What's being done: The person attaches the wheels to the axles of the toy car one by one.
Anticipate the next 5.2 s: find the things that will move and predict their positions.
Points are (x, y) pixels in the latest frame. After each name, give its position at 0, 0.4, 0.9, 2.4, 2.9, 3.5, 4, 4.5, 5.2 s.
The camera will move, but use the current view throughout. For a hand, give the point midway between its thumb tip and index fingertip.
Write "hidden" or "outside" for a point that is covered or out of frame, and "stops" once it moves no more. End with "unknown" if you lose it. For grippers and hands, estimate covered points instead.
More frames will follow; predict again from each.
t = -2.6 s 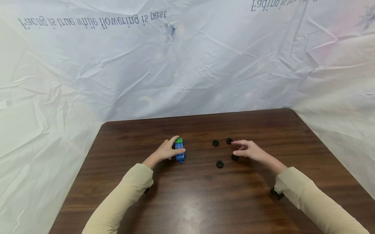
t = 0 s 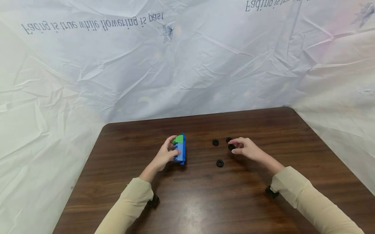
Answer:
blue and green toy car: (180, 149) (183, 147) (188, 146) (192, 145) (190, 144) (190, 144) (189, 142) stops
black toy wheel: (231, 148) (225, 145) (214, 145) (198, 152) (196, 152) stops
left hand: (179, 144) (182, 143) (187, 141) (191, 141) (189, 140) stops
right hand: (232, 148) (225, 146) (214, 146) (197, 153) (196, 154) (196, 154) (196, 152) stops

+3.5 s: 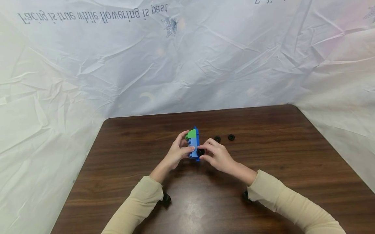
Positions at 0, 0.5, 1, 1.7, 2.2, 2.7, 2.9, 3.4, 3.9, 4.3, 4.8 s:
right hand: (200, 154) (200, 152) (199, 152) (198, 150) (198, 150) (199, 151) (198, 152) (198, 153) (207, 151) (216, 150) (222, 155)

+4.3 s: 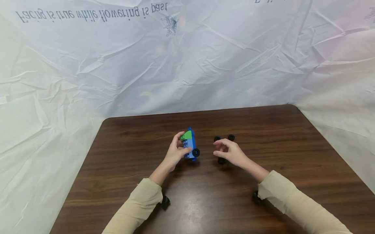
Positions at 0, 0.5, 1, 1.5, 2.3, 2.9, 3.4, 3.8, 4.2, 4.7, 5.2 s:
black toy wheel: (221, 161) (221, 161) (221, 160) (221, 159) (222, 159) (222, 147) (221, 138) (213, 136) (206, 137) (202, 138) (200, 138)
right hand: (215, 150) (221, 155) (222, 160) (221, 161) (222, 161) (223, 149) (221, 140) (214, 138) (206, 138) (202, 138) (200, 139)

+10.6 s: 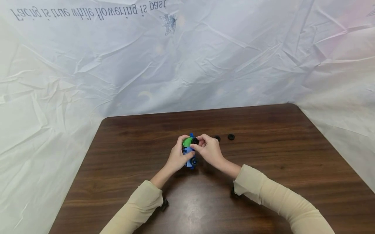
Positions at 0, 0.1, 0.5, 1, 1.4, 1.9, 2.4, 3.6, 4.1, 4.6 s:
black toy wheel: (195, 142) (195, 142) (196, 141) (195, 144) (195, 145) (195, 145) (195, 144) (197, 153) (199, 156) (200, 160)
left hand: (193, 145) (193, 145) (194, 144) (193, 146) (193, 147) (193, 147) (193, 147) (191, 150) (195, 155) (192, 153)
right hand: (194, 143) (194, 143) (195, 142) (195, 145) (195, 146) (194, 146) (194, 146) (197, 144) (196, 151) (198, 152)

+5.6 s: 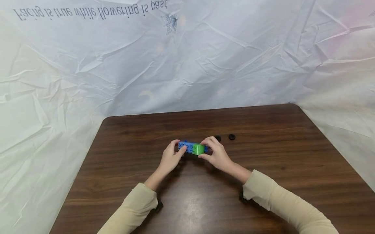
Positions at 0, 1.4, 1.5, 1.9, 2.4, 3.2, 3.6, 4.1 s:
blue and green toy car: (192, 148) (187, 147) (187, 147) (186, 147) (184, 148) stops
right hand: (200, 152) (196, 153) (196, 154) (195, 155) (204, 151) (233, 133) (232, 136) (233, 137)

